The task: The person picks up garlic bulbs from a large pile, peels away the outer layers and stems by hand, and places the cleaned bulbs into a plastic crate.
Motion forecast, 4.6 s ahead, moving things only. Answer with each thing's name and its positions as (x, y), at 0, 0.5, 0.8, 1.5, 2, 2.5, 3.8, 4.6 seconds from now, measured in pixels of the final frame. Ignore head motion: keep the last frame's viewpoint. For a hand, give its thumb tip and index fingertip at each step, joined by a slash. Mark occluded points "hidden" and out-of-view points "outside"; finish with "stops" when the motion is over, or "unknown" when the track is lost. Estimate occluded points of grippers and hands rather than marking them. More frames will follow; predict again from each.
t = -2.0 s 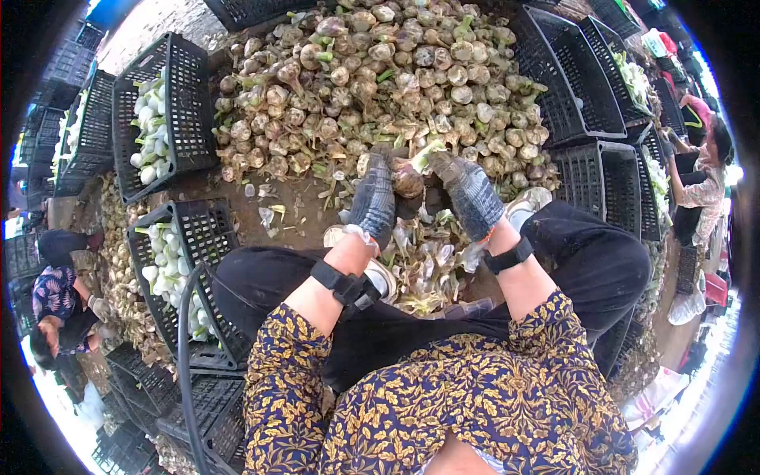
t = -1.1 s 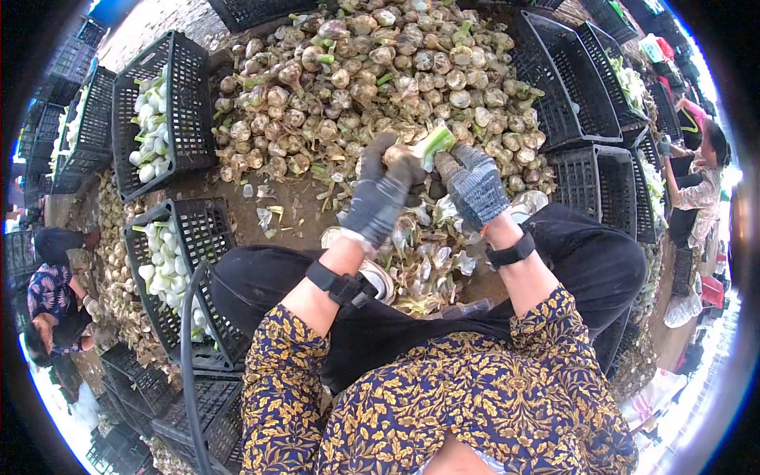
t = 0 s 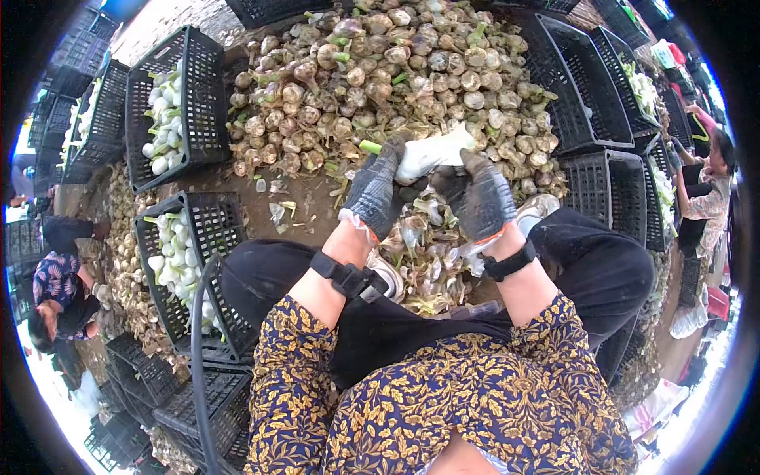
garlic bulb with green stem: (412, 160) (394, 171) (406, 186) (414, 182) (378, 163) (296, 189) hidden hidden
left hand: (390, 140)/(406, 142) (363, 139)/(383, 141) (405, 161)/(406, 152) (396, 150)/(402, 153) (356, 136)/(368, 131) (242, 143)/(280, 119) (402, 142)/(402, 133) (405, 151)/(400, 130)
right hand: (466, 151)/(452, 148) (435, 168)/(433, 173) (415, 174)/(417, 190) (442, 175)/(442, 164) (493, 142)/(486, 134) (442, 183)/(429, 187) (423, 91)/(428, 83) (431, 141)/(424, 156)

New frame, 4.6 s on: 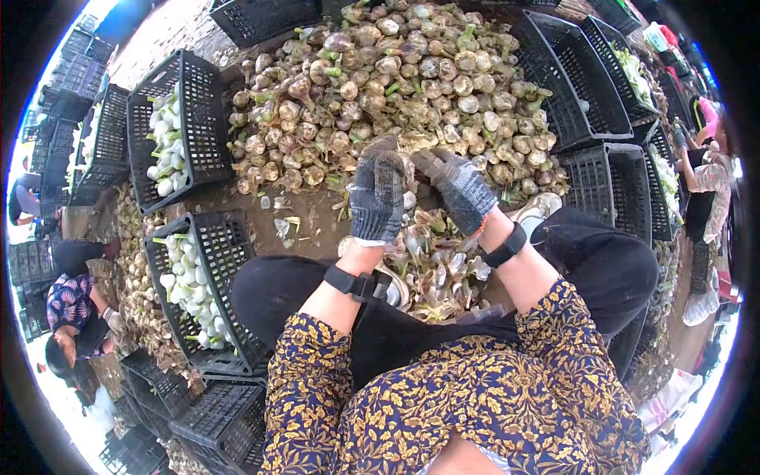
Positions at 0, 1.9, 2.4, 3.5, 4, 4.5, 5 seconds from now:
garlic bulb with pale stem: (406, 170) (382, 168) (396, 176) (401, 173) (407, 171) (412, 174) (411, 182)
left hand: (393, 167)/(389, 146) (357, 154)/(379, 155) (377, 160)/(384, 154) (402, 162)/(415, 168) (377, 160)/(398, 161) (366, 156)/(412, 159) (388, 159)/(422, 167)
right hand: (419, 155)/(415, 169) (437, 201)/(434, 181) (407, 167)/(408, 167) (431, 161)/(433, 158) (429, 161)/(425, 157) (430, 162)/(431, 163) (428, 170)/(423, 169)

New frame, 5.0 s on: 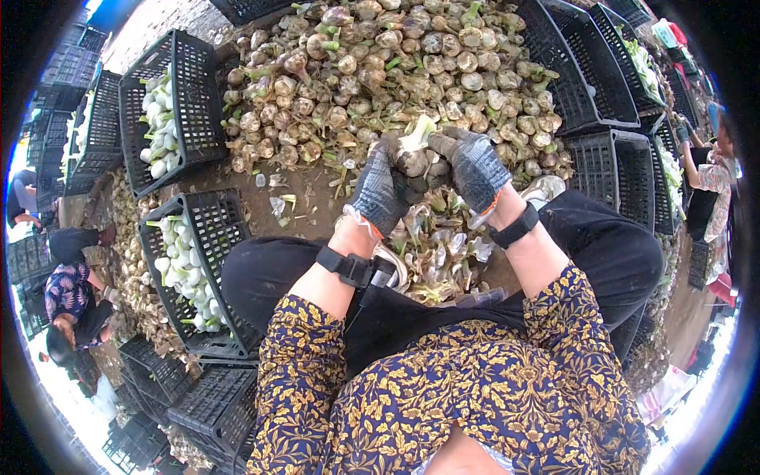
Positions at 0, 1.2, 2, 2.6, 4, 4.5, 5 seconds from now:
garlic bulb with pale stem: (412, 157) (411, 151) (404, 155) (415, 164) (392, 150) (405, 164) (394, 157)
left hand: (389, 133)/(424, 142) (392, 132)/(422, 142) (391, 137)/(398, 133) (436, 171)/(412, 124) (372, 126)/(390, 124) (389, 140)/(389, 130) (398, 137)/(383, 149)
right hand: (431, 144)/(426, 144) (442, 152)/(438, 146) (454, 165)/(457, 151) (443, 143)/(445, 143) (467, 183)/(444, 175) (411, 148)/(411, 163) (419, 162)/(418, 150)

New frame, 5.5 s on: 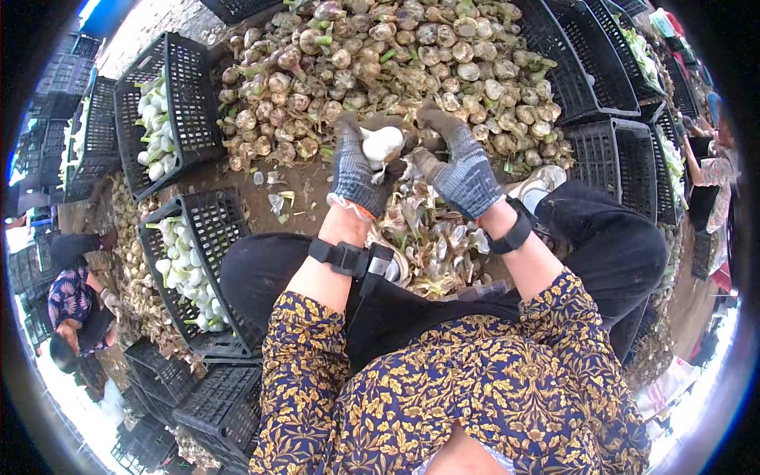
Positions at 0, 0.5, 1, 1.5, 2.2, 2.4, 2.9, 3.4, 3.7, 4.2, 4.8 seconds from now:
garlic bulb with pale stem: (382, 145) (389, 143) (364, 145) (140, 169) hidden hidden hidden hidden hidden hidden hidden
garlic bulb with light green stem: hidden hidden hidden hidden hidden hidden (406, 116) (404, 139) (403, 139) (397, 128) (408, 130)
left hand: (348, 117)/(385, 119) (349, 128)/(372, 126) (324, 128)/(353, 128) (136, 167)/(151, 157) (351, 115)/(366, 116) (363, 116)/(377, 117) (396, 137)/(385, 117) (386, 139)/(381, 114) (381, 129)/(385, 111) (407, 127)/(384, 110) (387, 119)/(401, 120)
right hand: (421, 157)/(424, 122) (398, 167)/(405, 164) (437, 177)/(438, 159) (419, 211)/(417, 206) (458, 45)/(472, 20) (462, 32)/(464, 14) (404, 129)/(410, 101) (415, 124)/(413, 141) (416, 134)/(416, 150) (428, 132)/(428, 130) (430, 124)/(432, 124)

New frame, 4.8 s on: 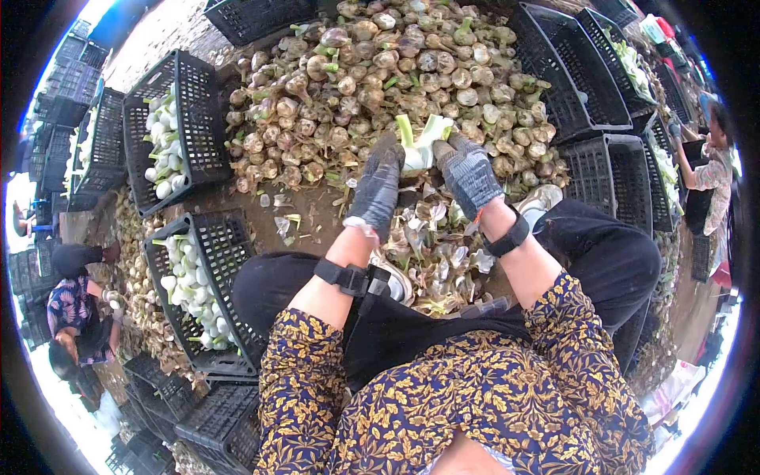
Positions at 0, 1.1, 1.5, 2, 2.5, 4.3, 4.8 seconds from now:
garlic bulb with light green stem: (413, 157) (402, 183) (401, 182) (394, 163) (403, 178) (230, 206) (188, 286)
left hand: (394, 146)/(406, 147) (388, 145)/(393, 142) (383, 144)/(394, 148) (373, 139)/(389, 140) (387, 145)/(397, 142) (193, 197)/(220, 188) (181, 283)/(181, 283)
right hand: (434, 150)/(436, 150) (410, 167)/(410, 181) (421, 179)/(421, 179) (455, 140)/(452, 135) (406, 161)/(411, 172) (421, 208)/(417, 216) (426, 220)/(428, 223)

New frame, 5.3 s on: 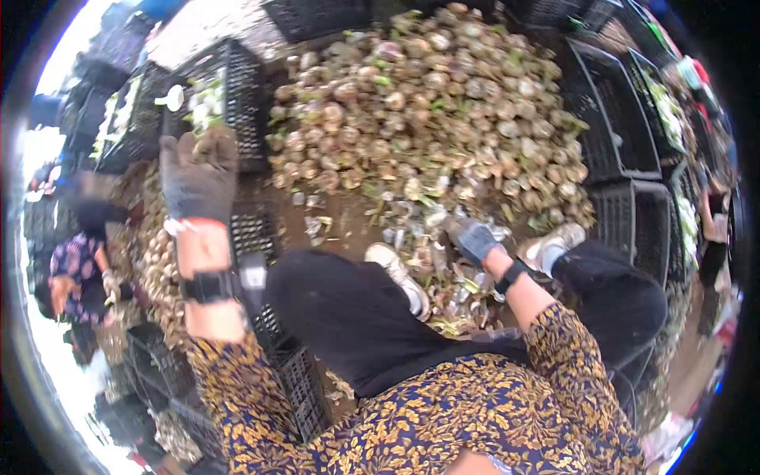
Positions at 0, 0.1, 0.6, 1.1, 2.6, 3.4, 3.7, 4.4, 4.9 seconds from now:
garlic bulb with short stem: hidden hidden hidden (427, 158) (440, 185) (447, 184) (449, 182) (416, 178) (430, 212)
left hand: (170, 147)/(195, 128) (263, 131)/(288, 126) (401, 156)/(418, 160) (397, 160)/(404, 164) (428, 175)/(429, 163) (431, 175)/(442, 172) (439, 180)/(438, 170) (397, 158)/(415, 156) (425, 174)/(434, 179)
right hand: (447, 228)/(449, 231) (453, 215)/(459, 212) (421, 107)/(414, 117) (426, 166)/(438, 141) (452, 205)/(446, 196) (472, 184)/(462, 186) (477, 174)/(464, 176) (490, 211)/(487, 193) (439, 193)/(439, 210)

